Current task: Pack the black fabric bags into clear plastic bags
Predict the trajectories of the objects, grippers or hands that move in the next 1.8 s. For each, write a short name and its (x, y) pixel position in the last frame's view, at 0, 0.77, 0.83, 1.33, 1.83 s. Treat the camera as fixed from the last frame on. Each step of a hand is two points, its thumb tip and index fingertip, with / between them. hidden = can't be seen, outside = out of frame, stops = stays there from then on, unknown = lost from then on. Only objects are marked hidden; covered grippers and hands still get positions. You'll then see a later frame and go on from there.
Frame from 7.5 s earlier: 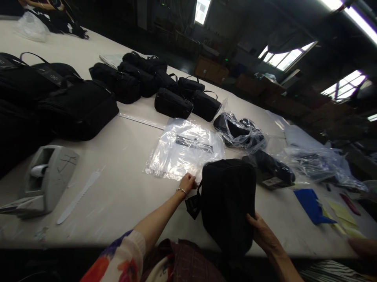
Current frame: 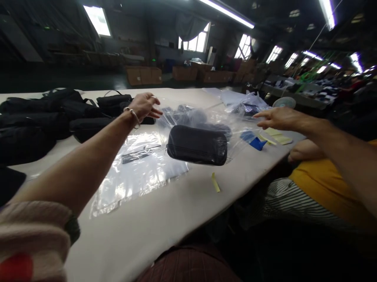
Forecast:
black fabric bag: (197, 145) (221, 145) (221, 143) (221, 142) (219, 152)
clear plastic bag: (200, 135) (221, 137) (221, 137) (219, 137) (218, 147)
left hand: (153, 99)/(156, 112) (196, 120)/(195, 118) (197, 124)/(192, 117) (200, 145)/(200, 147) (198, 139)/(196, 140)
right hand: (256, 120)/(261, 123) (264, 128)/(265, 129) (263, 130)/(265, 126) (242, 146)/(244, 148) (240, 141)/(242, 144)

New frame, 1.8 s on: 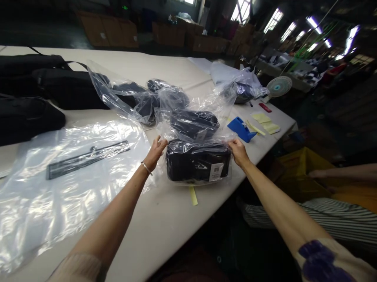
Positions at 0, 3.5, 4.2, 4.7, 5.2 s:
left hand: (168, 140)/(167, 139) outside outside outside/(11, 277) outside
right hand: (227, 140)/(229, 143) (116, 254)/(126, 233) unknown

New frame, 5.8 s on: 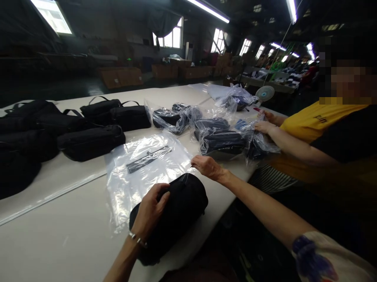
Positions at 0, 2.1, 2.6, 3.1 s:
black fabric bag: (171, 215) hidden (180, 234) (181, 230)

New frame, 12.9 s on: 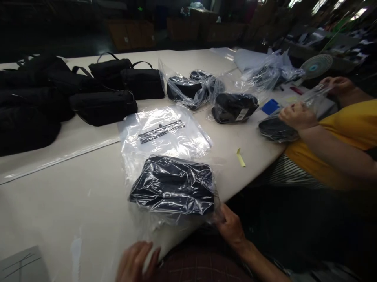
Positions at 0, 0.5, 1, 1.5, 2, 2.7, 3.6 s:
clear plastic bag: (174, 194) (174, 190) (176, 195) (179, 197) (175, 192) (173, 201) (171, 184)
right hand: (214, 212)/(216, 215) (219, 220)/(218, 221) (230, 213)/(228, 210) (236, 217)/(230, 208) (199, 225)/(188, 220) (237, 209)/(236, 212) (233, 223)/(237, 215)

